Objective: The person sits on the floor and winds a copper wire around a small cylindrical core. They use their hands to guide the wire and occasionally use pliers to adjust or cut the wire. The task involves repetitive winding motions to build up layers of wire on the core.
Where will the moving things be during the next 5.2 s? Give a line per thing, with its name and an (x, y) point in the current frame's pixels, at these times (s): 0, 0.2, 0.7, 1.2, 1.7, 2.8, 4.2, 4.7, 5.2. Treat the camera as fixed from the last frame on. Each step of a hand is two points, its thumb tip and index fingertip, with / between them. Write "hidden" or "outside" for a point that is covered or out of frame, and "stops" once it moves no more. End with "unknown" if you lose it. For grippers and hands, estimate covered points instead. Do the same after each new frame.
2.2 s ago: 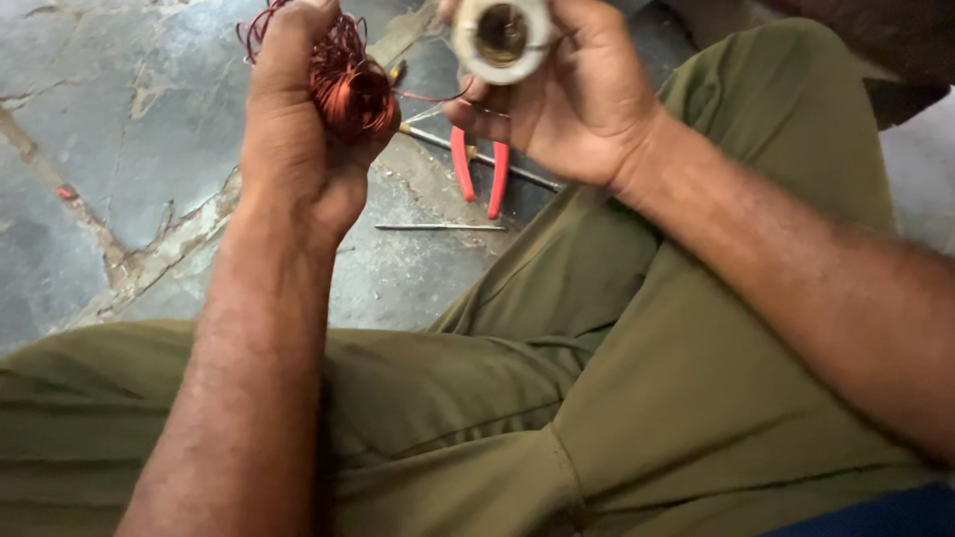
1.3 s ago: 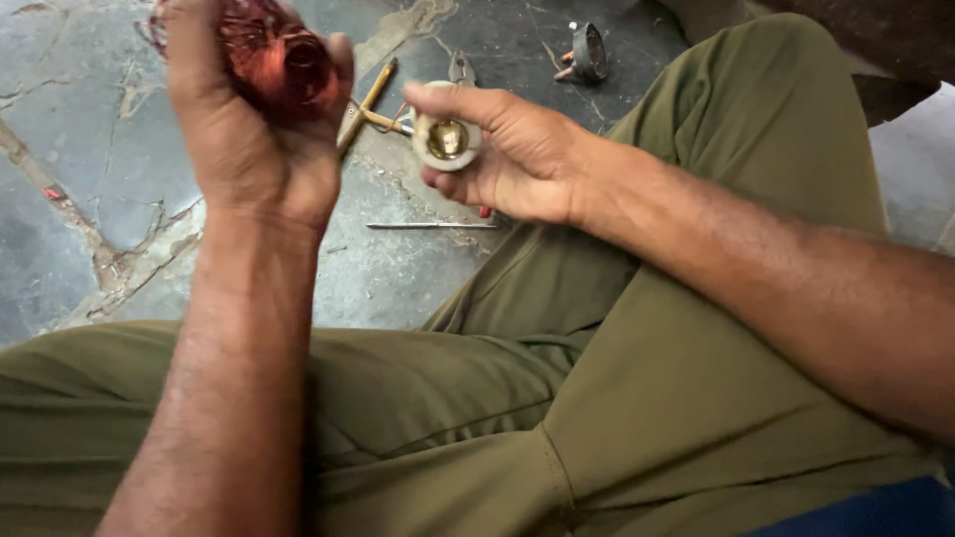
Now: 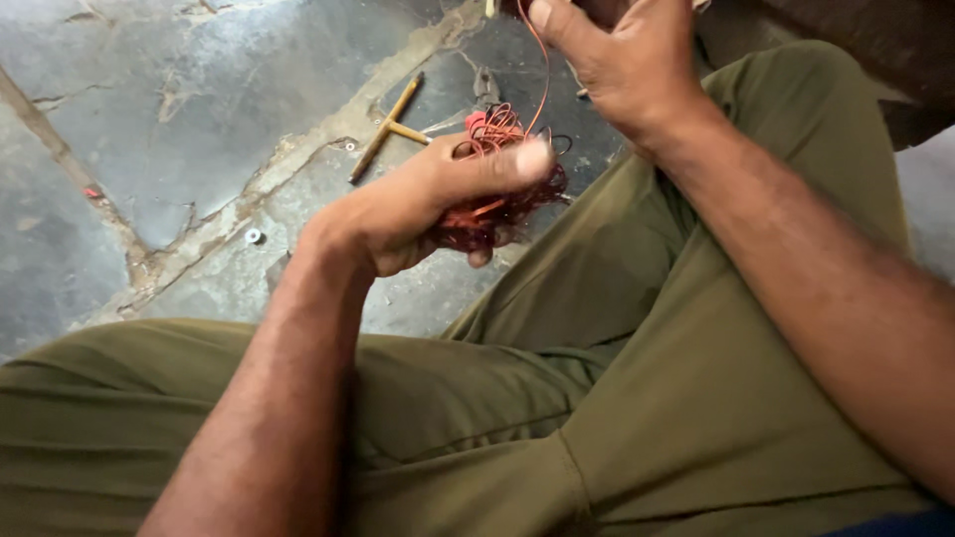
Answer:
tangled copper wire bundle: (497, 186) (422, 109) (369, 136) (474, 143) (476, 143) (460, 122) (354, 74) (332, 68) (227, 75)
white spool with copper winding: (510, 6) (499, 83) (467, 174) (507, 31) (480, 87) (509, 74) (476, 135) (523, 36) (457, 252)
left hand: (514, 133)/(527, 181) (431, 98)/(468, 102) (373, 92)/(387, 110) (477, 131)/(488, 112) (513, 170)/(470, 127) (414, 87)/(456, 131) (304, 66)/(369, 74) (282, 52)/(354, 53) (167, 44)/(238, 53)
right hand: (531, 17)/(534, 3) (503, 102)/(484, 50) (499, 189)/(452, 146) (545, 51)/(514, 15) (503, 102)/(502, 52) (511, 109)/(490, 56) (471, 172)/(439, 100) (520, 28)/(505, 53) (478, 280)/(441, 226)

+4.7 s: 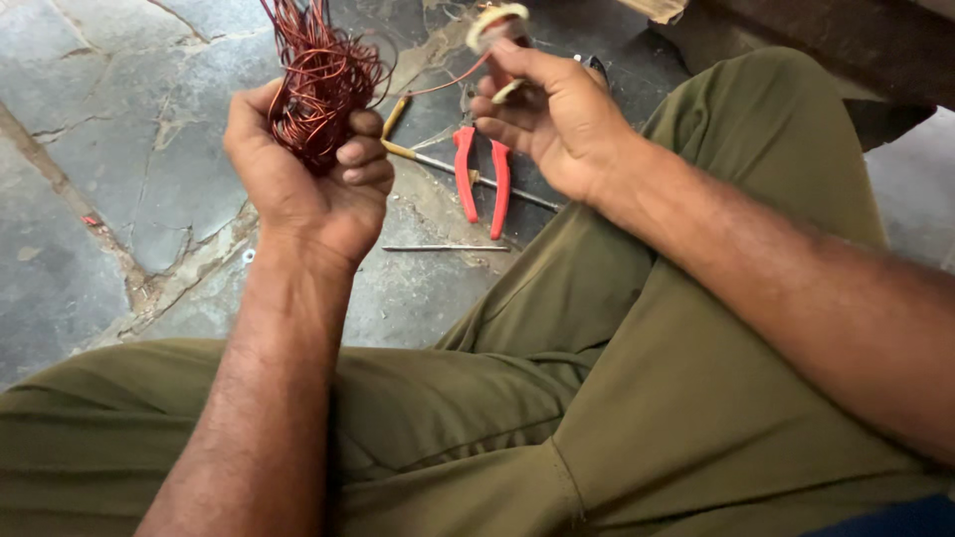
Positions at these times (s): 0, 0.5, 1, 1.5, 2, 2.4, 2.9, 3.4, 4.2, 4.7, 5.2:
tangled copper wire bundle: (322, 90) (222, 99) (373, 181) (300, 72) (496, 219) (360, 87) (364, 88) (462, 169) (472, 149) (378, 106) (356, 119)
white spool with copper winding: (504, 54) (449, 262) (514, 119) (484, 179) (522, 50) (484, 149) (468, 172) (501, 71) (506, 116) (456, 114) (444, 71)
left hand: (274, 77)/(343, 75) (165, 73)/(232, 78) (349, 144)/(362, 178) (236, 37)/(310, 62) (460, 172)/(485, 171) (297, 58)/(342, 55) (318, 53)/(382, 79) (423, 137)/(446, 150) (504, 204)/(445, 82) (427, 171)/(401, 89) (383, 100)/(392, 92)
right hand: (501, 46)/(489, 70) (470, 289)/(433, 237) (548, 168)/(500, 117) (496, 211)/(458, 166) (510, 107)/(500, 57) (498, 185)/(452, 122) (484, 206)/(434, 149) (496, 98)/(481, 45) (502, 156)/(484, 93) (481, 140)/(439, 84) (440, 120)/(424, 67)

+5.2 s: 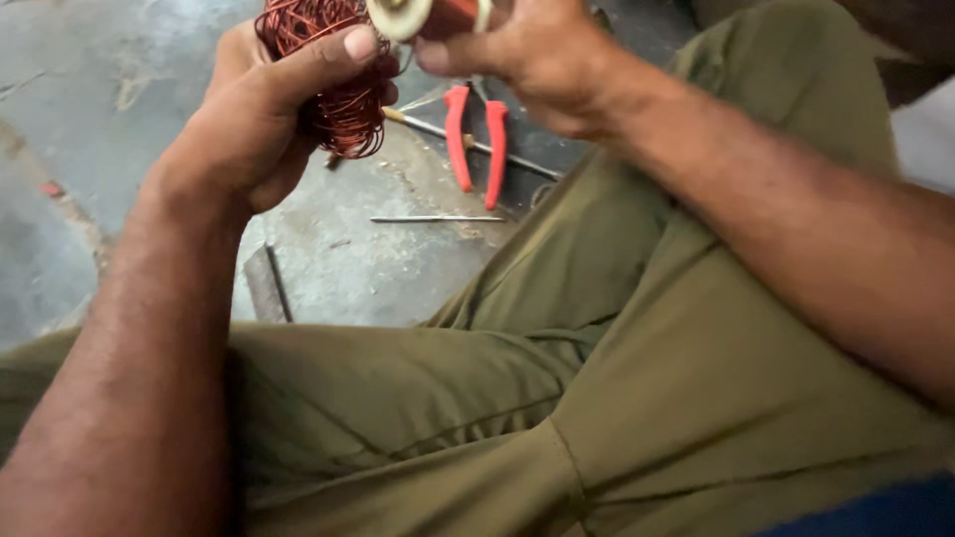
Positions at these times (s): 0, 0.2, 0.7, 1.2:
tangled copper wire bundle: (328, 72) (354, 76) (350, 118) (376, 132)
white spool with copper winding: (430, 15) (444, 40) (447, 124) (467, 122)
left hand: (359, 48)/(370, 40) (402, 75)/(385, 60) (396, 119)/(375, 104) (401, 122)/(400, 123)
right hand: (427, 75)/(407, 11) (429, 83)/(424, 28) (417, 162)/(425, 143) (423, 65)/(439, 118)

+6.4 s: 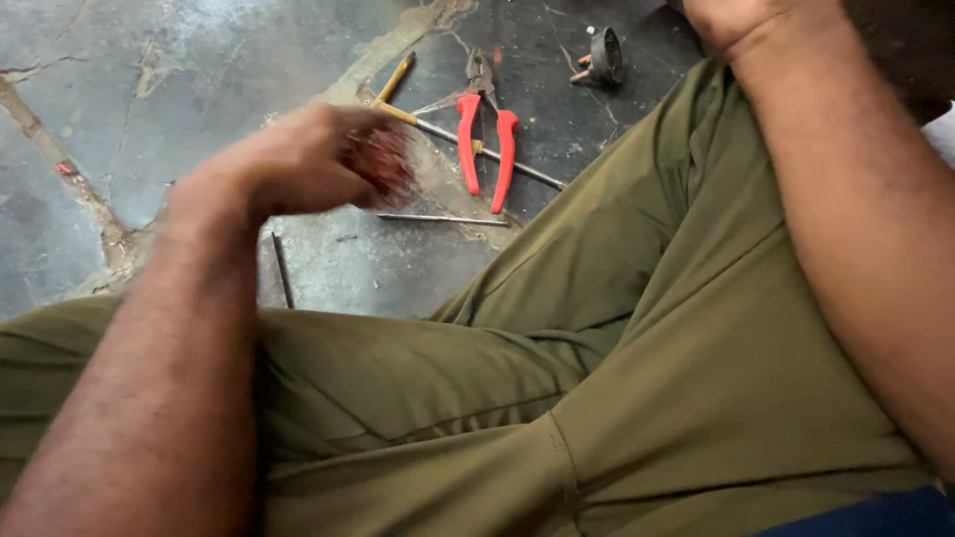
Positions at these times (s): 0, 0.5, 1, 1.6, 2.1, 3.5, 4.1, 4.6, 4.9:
tangled copper wire bundle: (380, 161) (508, 93) (203, 18) (240, 48) (464, 147) (336, 67) (342, 72) (345, 84) (387, 82)
white spool with copper winding: hidden hidden hidden (622, 71) (588, 78) (507, 145) (472, 173) (446, 120) (478, 94)
left hand: (379, 200)/(393, 124) (432, 89)/(530, 66) outside/(155, 39) outside (502, 216)/(436, 125) outside outside/(334, 17) outside/(306, 25) (367, 4)/(388, 39)

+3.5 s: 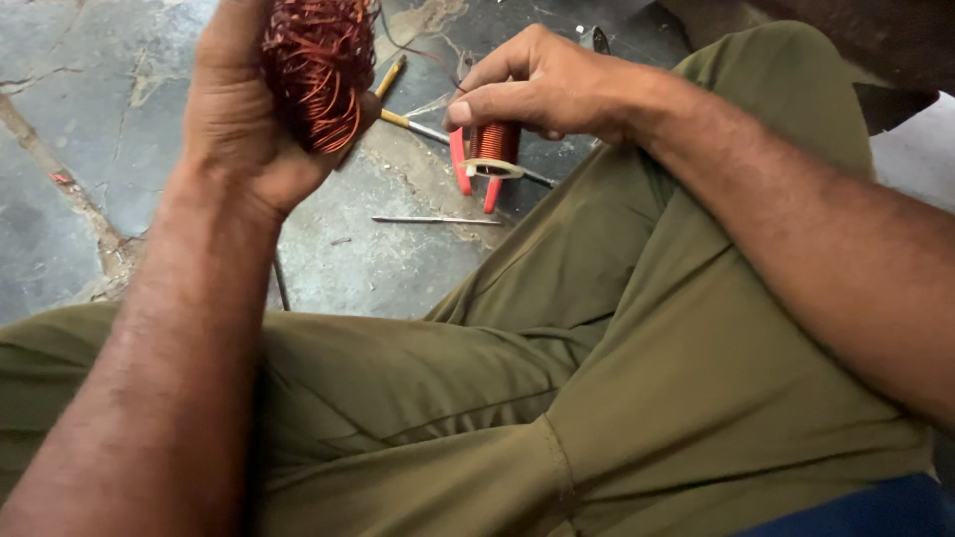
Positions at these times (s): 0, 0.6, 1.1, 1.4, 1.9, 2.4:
tangled copper wire bundle: (319, 72) (326, 76) (332, 89) (373, 85) (296, 50) (312, 53)
white spool with copper winding: (494, 145) (460, 173) (431, 121) (462, 95) (403, 109) (444, 25)
left hand: outside outside/(318, 22) outside/(292, 31) (350, 9)/(373, 43) outside/(294, 11) outside/(321, 6)
right hand: (456, 117)/(461, 132) (420, 140)/(427, 154) (382, 173)/(406, 100) (428, 51)/(445, 54) (429, 128)/(415, 61) outside/(457, 11)

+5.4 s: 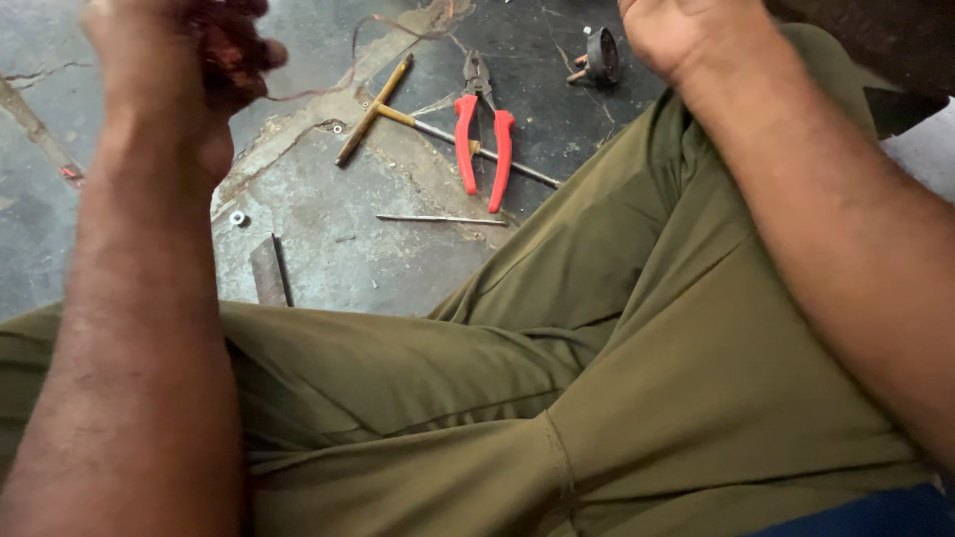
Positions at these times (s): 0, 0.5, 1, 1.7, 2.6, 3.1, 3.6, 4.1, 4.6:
tangled copper wire bundle: (227, 52) (127, 38) (457, 136) (493, 169) (468, 142) (462, 134) (441, 105) (316, 68) (287, 59)
white spool with copper winding: hidden (558, 47) (521, 37) (439, 15) (418, 17) (444, 10) outside (429, 112) (434, 85)
left hand: outside outside (504, 166)/(462, 122) (509, 118)/(490, 137) (454, 72)/(479, 102) (451, 69)/(457, 96) (376, 19)/(433, 57) outside/(270, 18) outside

